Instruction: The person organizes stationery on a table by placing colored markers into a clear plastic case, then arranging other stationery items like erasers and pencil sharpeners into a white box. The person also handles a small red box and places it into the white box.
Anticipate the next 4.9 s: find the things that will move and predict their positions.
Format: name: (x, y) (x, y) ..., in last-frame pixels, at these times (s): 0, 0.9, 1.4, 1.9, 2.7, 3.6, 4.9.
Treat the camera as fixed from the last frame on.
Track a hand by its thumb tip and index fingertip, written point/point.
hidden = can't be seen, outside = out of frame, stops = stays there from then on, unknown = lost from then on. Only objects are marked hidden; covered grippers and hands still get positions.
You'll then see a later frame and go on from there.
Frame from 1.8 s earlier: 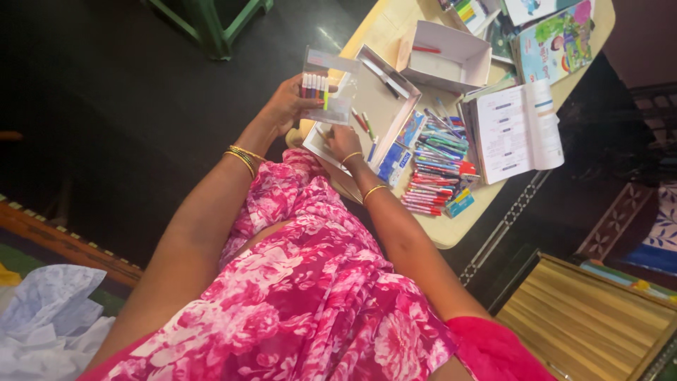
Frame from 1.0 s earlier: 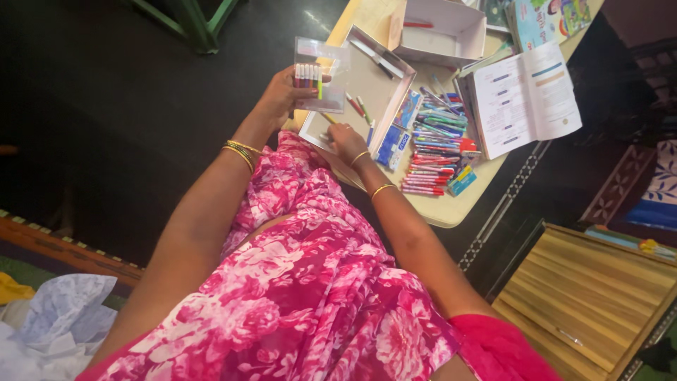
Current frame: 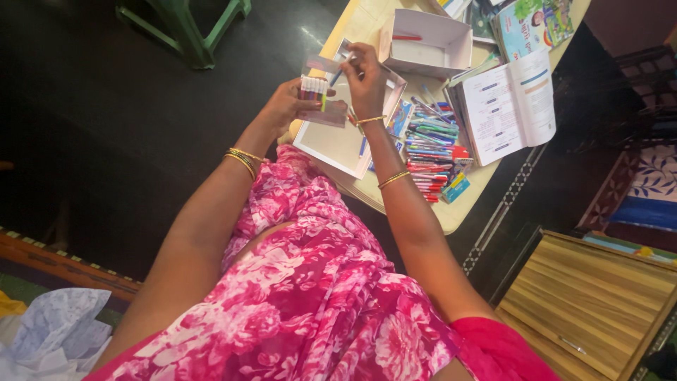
blue marker with white cap: (340, 71) (327, 95) (316, 93) (313, 93) (327, 100) (326, 97) (320, 92)
orange marker with white cap: (318, 122) (318, 122) (318, 122) (347, 100) (375, 69) (328, 92) (346, 76)
left hand: (321, 106)/(327, 87) (320, 103)/(322, 85) (310, 100)/(312, 83) (308, 101)/(308, 84) (319, 107)/(324, 89) (317, 104)/(321, 86) (313, 98)/(312, 84)
right hand: (342, 63)/(349, 46) (329, 88)/(327, 77) (350, 106)/(351, 99) (339, 119)/(337, 115) (365, 59)/(370, 46) (332, 85)/(332, 78) (346, 123)/(343, 119)

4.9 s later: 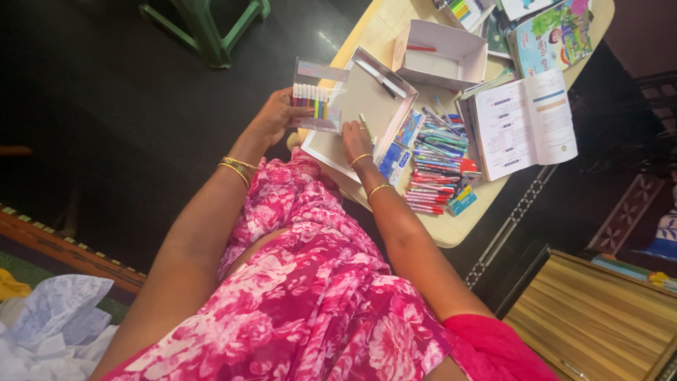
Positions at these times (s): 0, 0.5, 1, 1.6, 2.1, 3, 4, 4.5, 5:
clear plastic marker case: (317, 104) (323, 107) (325, 109) (325, 111) (325, 111) (322, 105) (337, 108) stops
blue marker with white cap: (322, 105) (326, 109) (328, 111) (329, 111) (330, 111) (325, 106) (340, 109) stops
orange marker with white cap: (326, 106) (331, 110) (332, 112) (333, 112) (334, 111) (329, 106) (344, 110) stops
red marker with white cap: hidden (366, 92) (347, 90) (338, 113) (338, 114) (334, 108) (349, 114) stops
green marker with white cap: (365, 125) (365, 125) (365, 125) (365, 125) (365, 125) hidden (369, 88) (359, 102) (356, 115)
left hand: (313, 111)/(313, 97) (317, 114)/(320, 100) (320, 115)/(324, 101) (319, 116)/(325, 100) (321, 115)/(325, 100) (316, 111)/(319, 95) (331, 114)/(336, 97) stops
right hand: (349, 135)/(347, 130) (373, 85)/(379, 72) (355, 82)/(361, 69) (341, 95)/(345, 89) (348, 100)/(348, 96) (347, 143)/(346, 130) (373, 78)/(387, 66) (357, 94)/(365, 81) (364, 95)/(365, 92)

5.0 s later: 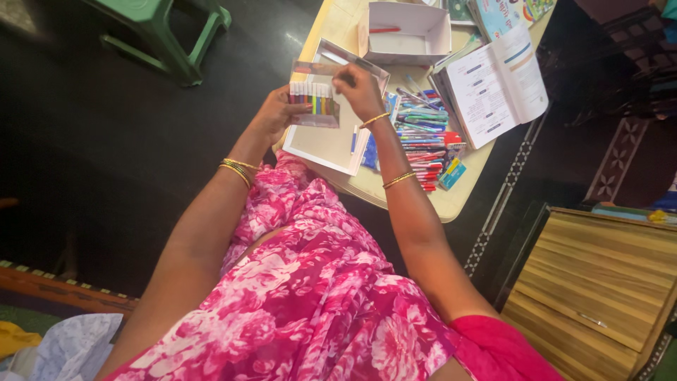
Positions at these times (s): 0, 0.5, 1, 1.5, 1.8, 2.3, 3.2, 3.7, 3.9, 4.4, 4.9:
clear plastic marker case: (315, 101) (305, 101) (302, 102) (315, 100) (315, 102) (314, 104) (319, 93) (316, 89) (313, 88) (314, 88) (317, 93)
orange marker with white cap: (323, 102) (312, 102) (310, 102) (323, 102) (323, 103) (324, 105) hidden hidden (321, 88) (322, 88) (326, 92)
red marker with white cap: (327, 102) (316, 103) (314, 103) (327, 104) (327, 104) (328, 105) hidden hidden (325, 88) (326, 87) (330, 93)
green marker with white cap: (331, 102) (321, 102) (319, 103) (332, 103) (332, 105) (333, 106) hidden hidden (331, 85) (331, 86) (334, 93)
dark blue marker with white cap: (353, 140) (353, 140) (344, 136) (362, 62) (345, 71) (338, 94) hidden hidden (350, 53) (343, 68) (340, 88)
black marker with white cap: (358, 73) (358, 73) (358, 73) (358, 73) (358, 73) (358, 73) (358, 73) (346, 79) (350, 75) (364, 60) (348, 68)
left hand: (310, 107)/(312, 91) (301, 108)/(301, 94) (298, 109)/(299, 93) (310, 108)/(313, 91) (310, 107)/(313, 92) (311, 109)/(315, 93) (314, 95)/(314, 81) (308, 85)/(309, 77) (289, 67)/(306, 71) (284, 58)/(308, 67) (290, 63)/(313, 71)
right hand: (337, 82)/(338, 80) (354, 127)/(357, 122) (342, 129)/(348, 118) (361, 62)/(371, 44) (343, 67)/(347, 52) (338, 81)/(338, 77) (370, 95)/(367, 84) (351, 90)/(347, 83) (344, 102)/(341, 97) (366, 58)/(375, 37) (351, 61)/(358, 44)

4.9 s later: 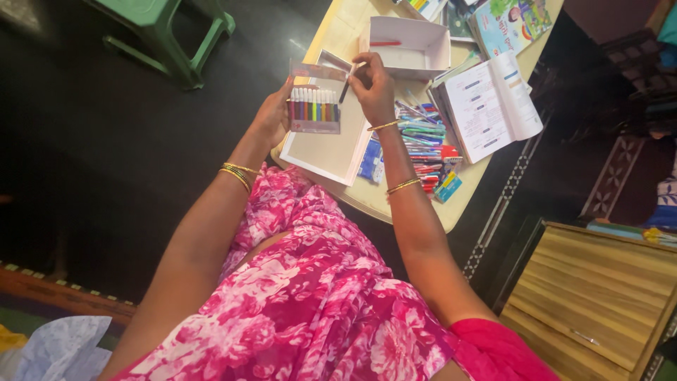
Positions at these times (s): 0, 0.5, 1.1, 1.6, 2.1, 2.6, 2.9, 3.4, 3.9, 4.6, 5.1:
clear plastic marker case: (315, 107) (323, 114) (342, 123) (351, 117) (349, 112) (350, 113) (350, 112) (349, 107) stops
orange marker with white cap: (324, 107) (332, 115) (349, 124) (357, 118) (354, 113) (354, 114) (354, 113) (353, 107) (351, 105) hidden hidden
red marker with white cap: (328, 108) (336, 115) (353, 125) (361, 120) (358, 114) (358, 115) (358, 113) (357, 107) (355, 106) hidden hidden
green marker with white cap: (332, 108) (340, 115) (356, 126) (365, 120) (362, 115) (362, 116) (361, 114) (361, 108) (359, 107) hidden hidden
dark blue marker with white cap: (336, 108) (343, 116) (359, 126) (369, 121) (366, 116) (365, 117) (365, 115) (365, 109) (363, 107) hidden hidden
black marker with white cap: (346, 85) (355, 93) (370, 104) (380, 101) (377, 97) (379, 96) (374, 104) (370, 108) (368, 107) hidden hidden
left hand: (289, 78)/(311, 86) (300, 85)/(323, 95) (322, 87)/(348, 98) (344, 115)/(358, 99) (341, 108)/(354, 89) (342, 107)/(355, 90) (340, 105)/(355, 87) (339, 101)/(352, 83) (337, 98)/(350, 82) (330, 89)/(346, 82) (337, 107)/(340, 81)
right hand: (349, 77)/(356, 61) (361, 79)/(366, 73) (375, 84)/(379, 81) (383, 79)/(386, 77) (386, 74)/(389, 74) (388, 74)/(389, 73) (374, 89)/(378, 85) (370, 93)/(373, 84) (367, 94)/(368, 89) (355, 106)/(357, 90) (361, 111)/(361, 89)

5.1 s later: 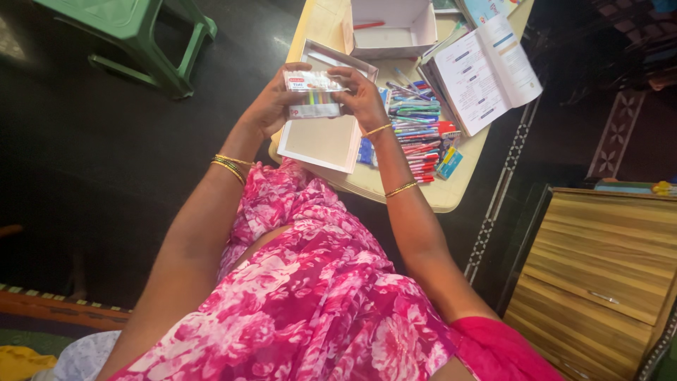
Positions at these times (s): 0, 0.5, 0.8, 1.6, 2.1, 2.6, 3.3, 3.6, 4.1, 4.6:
clear plastic marker case: (314, 94) (317, 94) (320, 107) (322, 120) (323, 108) (319, 78) (315, 74) (324, 78) stops
left hand: (307, 94)/(309, 66) (302, 82)/(310, 81) (309, 97)/(315, 92) (311, 117)/(309, 109) (309, 100)/(308, 95) (301, 77)/(294, 65) (304, 82)/(303, 71) (309, 92)/(311, 79) (343, 131)/(349, 123) (372, 166)/(377, 164)
right hand: (332, 96)/(331, 73) (346, 94)/(343, 78) (331, 101)/(334, 95) (337, 119)/(338, 120) (339, 108)/(344, 112) (334, 76)/(333, 77) (330, 72)/(338, 72) (351, 87)/(355, 81) (357, 140)/(357, 134) (393, 179)/(395, 176)

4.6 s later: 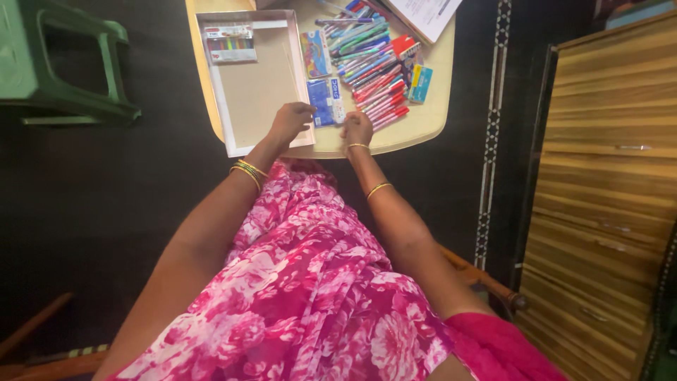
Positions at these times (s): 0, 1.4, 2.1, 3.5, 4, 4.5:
blue Doms stationery packet: (326, 102) (284, 33) (246, 20) (238, 11) stops
small colorful crayon box: (316, 53) (316, 53) (316, 53) (322, 41) (319, 18) (284, 23)
left hand: (311, 116)/(317, 111) (263, 77)/(261, 67) (229, 62)/(228, 49) (274, 76)/(275, 63) (257, 77)/(253, 60) (255, 79)/(236, 57)
right hand: (346, 118)/(347, 113) (308, 29)/(308, 19) (261, 7)/outside (325, 55)/(313, 10) (312, 35)/outside (285, 37)/outside

